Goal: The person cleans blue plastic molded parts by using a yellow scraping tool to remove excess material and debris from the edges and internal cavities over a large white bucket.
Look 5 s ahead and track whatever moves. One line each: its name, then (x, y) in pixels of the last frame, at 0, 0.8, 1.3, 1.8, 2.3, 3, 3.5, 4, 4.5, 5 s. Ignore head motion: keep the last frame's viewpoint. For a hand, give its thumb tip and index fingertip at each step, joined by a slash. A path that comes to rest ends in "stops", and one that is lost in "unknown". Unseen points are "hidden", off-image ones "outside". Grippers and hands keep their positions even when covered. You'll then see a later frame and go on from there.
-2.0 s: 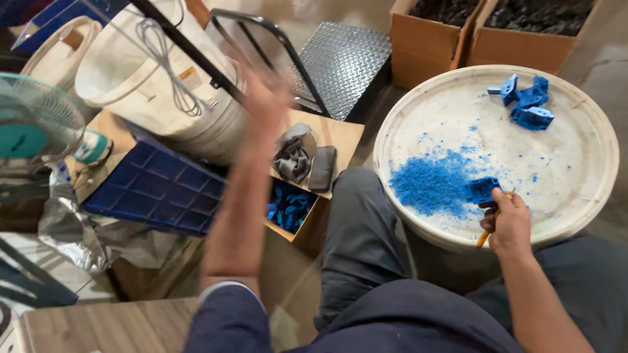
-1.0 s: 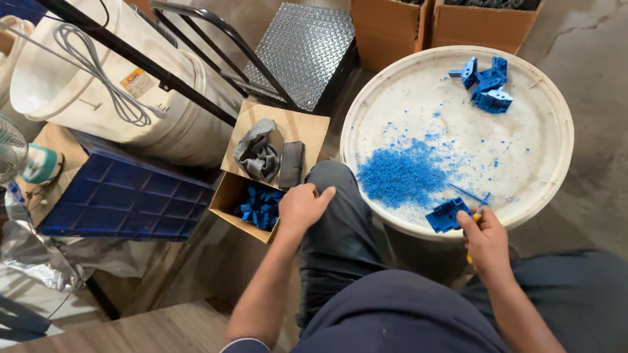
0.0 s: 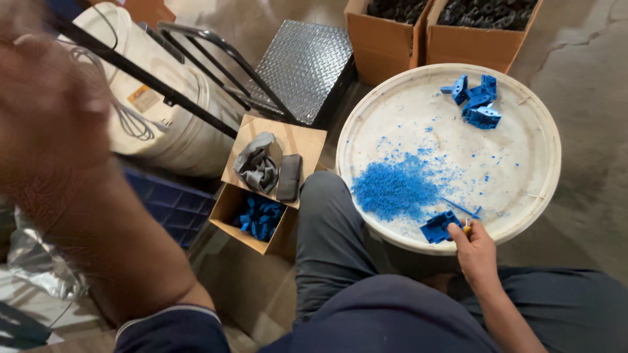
blue plastic molded part: (439, 227) (447, 231) (445, 223) (437, 203) (436, 201) (440, 204) (432, 212) (434, 217) stops
yellow utility knife: (467, 233) (476, 234) (459, 226) (460, 218) (451, 218) (452, 220) (457, 215) (451, 218) (447, 224) (450, 217)
left hand: outside/(23, 43) (398, 199)/(399, 184) (454, 209)/(461, 214) (428, 197)/(438, 190) (432, 204)/(438, 193) (432, 189)/(441, 197) (433, 188)/(435, 201) (441, 194)/(438, 206) (443, 194)/(448, 202) (441, 194)/(449, 202)
right hand: (452, 225)/(454, 227) (454, 232)/(467, 226) (443, 226)/(458, 227) (430, 224)/(454, 217) (427, 220)/(453, 225) (431, 221)/(451, 227) (421, 234)/(451, 216) (415, 239)/(451, 220) (419, 236)/(447, 226) (415, 239)/(449, 220)

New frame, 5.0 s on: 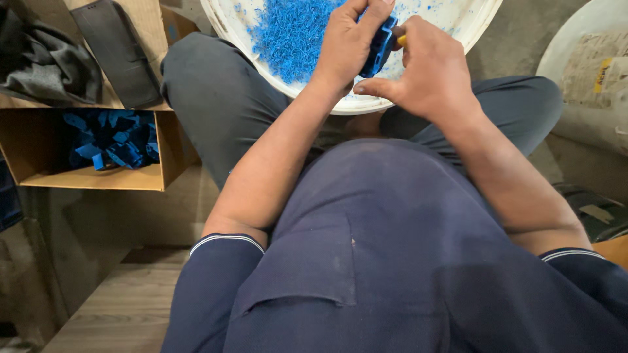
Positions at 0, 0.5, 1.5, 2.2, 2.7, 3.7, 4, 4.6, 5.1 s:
blue plastic molded part: (379, 47) (380, 42) (379, 41) (369, 32) (377, 21) (373, 34) (373, 48) stops
yellow utility knife: (403, 41) (396, 55) (398, 48) (394, 67) (409, 42) (420, 21) (415, 23) (406, 44) (411, 53)
left hand: (385, 4)/(394, 14) outside/(390, 14) (381, 3)/(384, 10) outside/(364, 0) outside (363, 2)/outside (367, 4)/(371, 23) (370, 6)/(375, 25) (374, 9)/(373, 11)
right hand: (360, 92)/(401, 45) (361, 84)/(397, 58) (360, 82)/(400, 56) (365, 72)/(397, 73) (376, 55)/(404, 50) (414, 26)/(414, 33) (407, 20)/(415, 23) (395, 41)/(410, 49) (377, 79)/(401, 51)

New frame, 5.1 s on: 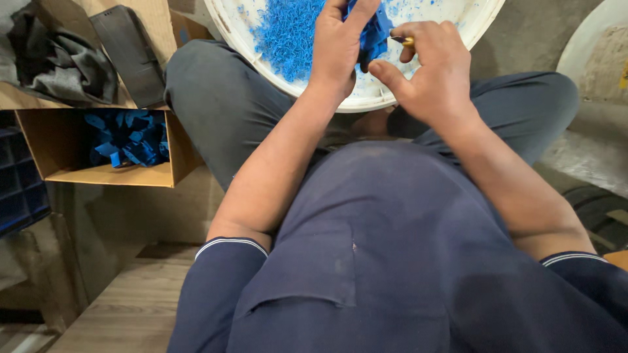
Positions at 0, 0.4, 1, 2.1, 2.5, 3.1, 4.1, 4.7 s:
blue plastic molded part: (373, 34) (373, 35) (375, 37) (377, 38) (377, 39) (376, 39) (365, 47) (373, 39)
yellow utility knife: (408, 41) (402, 41) (405, 40) (405, 43) (403, 44) (396, 50) (400, 56) (401, 46)
left hand: outside outside/(372, 3) outside/(375, 1) outside/(375, 8) outside/(376, 5) (384, 5)/(380, 5) (378, 12)/(370, 22) outside/(370, 14)
right hand: (374, 68)/(398, 40) (370, 68)/(400, 46) (370, 69)/(402, 48) (371, 68)/(404, 51) (372, 68)/(404, 55) (368, 68)/(399, 60) (363, 80)/(396, 69) (363, 75)/(397, 56)

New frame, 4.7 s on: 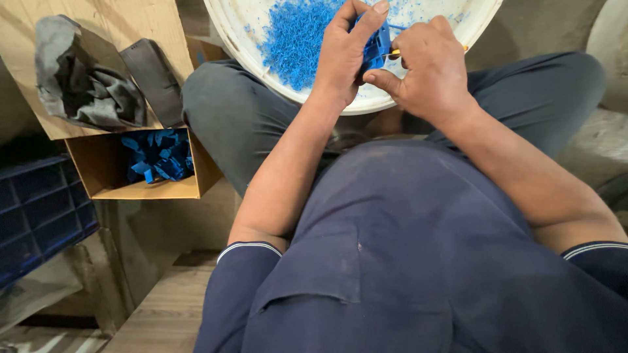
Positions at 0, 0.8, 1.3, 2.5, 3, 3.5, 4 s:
blue plastic molded part: (376, 48) (377, 47) (380, 54) (392, 42) (391, 33) outside outside
yellow utility knife: (404, 52) (411, 34) (399, 48) (439, 27) (421, 9) (421, 46) (382, 14)
left hand: (380, 10)/(371, 24) (364, 11)/(369, 2) (376, 17)/(372, 7) outside (381, 7)/outside outside outside
right hand: (369, 84)/(401, 62) (381, 51)/(398, 38) (362, 91)/(399, 51) (399, 44)/(416, 34) (403, 24)/(415, 6) outside (383, 27)/(373, 12)

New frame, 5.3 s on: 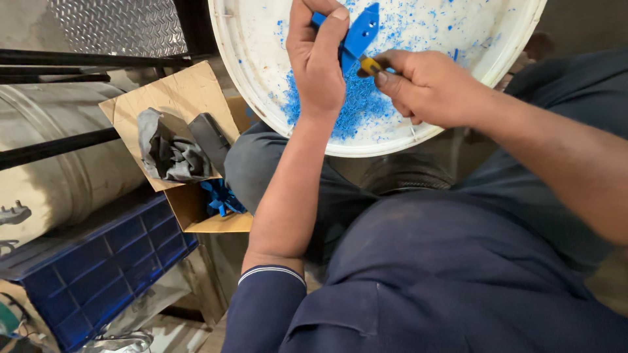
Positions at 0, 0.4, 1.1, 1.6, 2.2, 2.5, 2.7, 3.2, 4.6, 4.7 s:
blue plastic molded part: (357, 36) (355, 33) (353, 35) (361, 26) (367, 7) (349, 18) (356, 26) (364, 29) (363, 22) outside
yellow utility knife: (374, 67) (376, 52) (384, 52) (385, 55) (405, 23) (400, 39) (390, 48) (376, 64) (405, 56) (409, 25)
left hand: (338, 15)/(337, 23) (335, 11)/(335, 24) (332, 14)/(329, 23) (349, 5)/outside outside outside/(331, 1) (339, 4)/(336, 6) (346, 8)/(342, 14) (346, 1)/(346, 8) outside
right hand: (382, 77)/(371, 75) (387, 71)/(374, 48) (392, 70)/(387, 50) (390, 76)/(386, 61) (410, 37)/(392, 38) (407, 61)/(404, 51) (395, 66)/(392, 54) (385, 80)/(385, 75) (403, 67)/(405, 58) (407, 50)/(410, 47)

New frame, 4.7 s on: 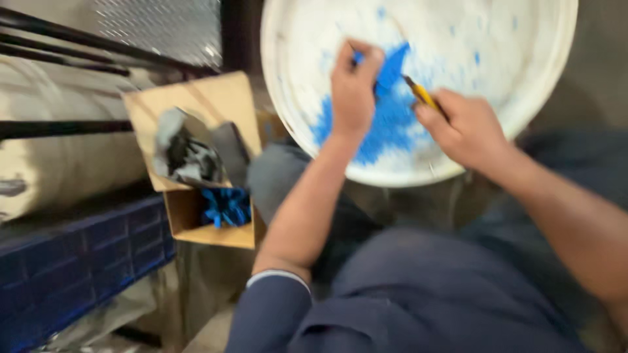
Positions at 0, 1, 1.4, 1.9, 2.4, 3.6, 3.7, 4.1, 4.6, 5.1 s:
blue plastic molded part: (390, 69) (383, 74) (389, 80) (400, 101) (401, 96) (398, 90) (396, 90) (397, 97) stops
yellow utility knife: (424, 95) (440, 79) (427, 98) (423, 112) (420, 107) (424, 93) (428, 97) (426, 105) (424, 101) (430, 98)
left hand: (379, 58)/(378, 64) (414, 98)/(396, 60) (415, 115)/(401, 65) (418, 139)/(418, 91) (429, 121)/(418, 83) (437, 112)/(409, 71) (433, 116)/(406, 72) (429, 127)/(411, 81) (430, 124)/(412, 79) (426, 110)/(410, 74)
right hand: (420, 114)/(422, 112) (443, 94)/(434, 73) (436, 107)/(431, 96) (426, 122)/(434, 109) (432, 116)/(432, 103) (431, 104)/(433, 95) (433, 108)/(436, 100) (428, 114)/(433, 100) (431, 112)/(434, 103) (435, 102)/(437, 100)

